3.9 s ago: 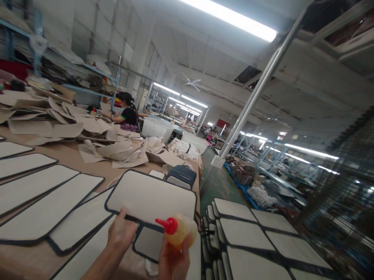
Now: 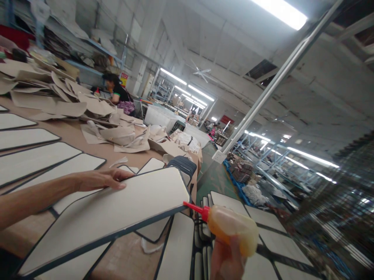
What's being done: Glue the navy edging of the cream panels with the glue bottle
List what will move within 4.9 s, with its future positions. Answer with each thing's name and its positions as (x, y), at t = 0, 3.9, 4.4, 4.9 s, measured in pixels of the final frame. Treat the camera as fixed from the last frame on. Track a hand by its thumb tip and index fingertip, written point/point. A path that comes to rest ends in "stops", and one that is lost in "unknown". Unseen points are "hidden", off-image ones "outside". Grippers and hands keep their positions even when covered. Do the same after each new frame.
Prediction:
cream panel with navy edging: (117, 215) (92, 229) (97, 230) (88, 230)
glue bottle with red nozzle: (230, 227) (234, 216) (237, 225) (225, 215)
left hand: (129, 189)/(143, 187) (107, 194)/(121, 190) (111, 195)/(121, 191) (103, 194)/(117, 184)
right hand: (236, 230)/(246, 220) (244, 221)/(245, 202) (248, 231)/(245, 209) (236, 223)/(233, 200)

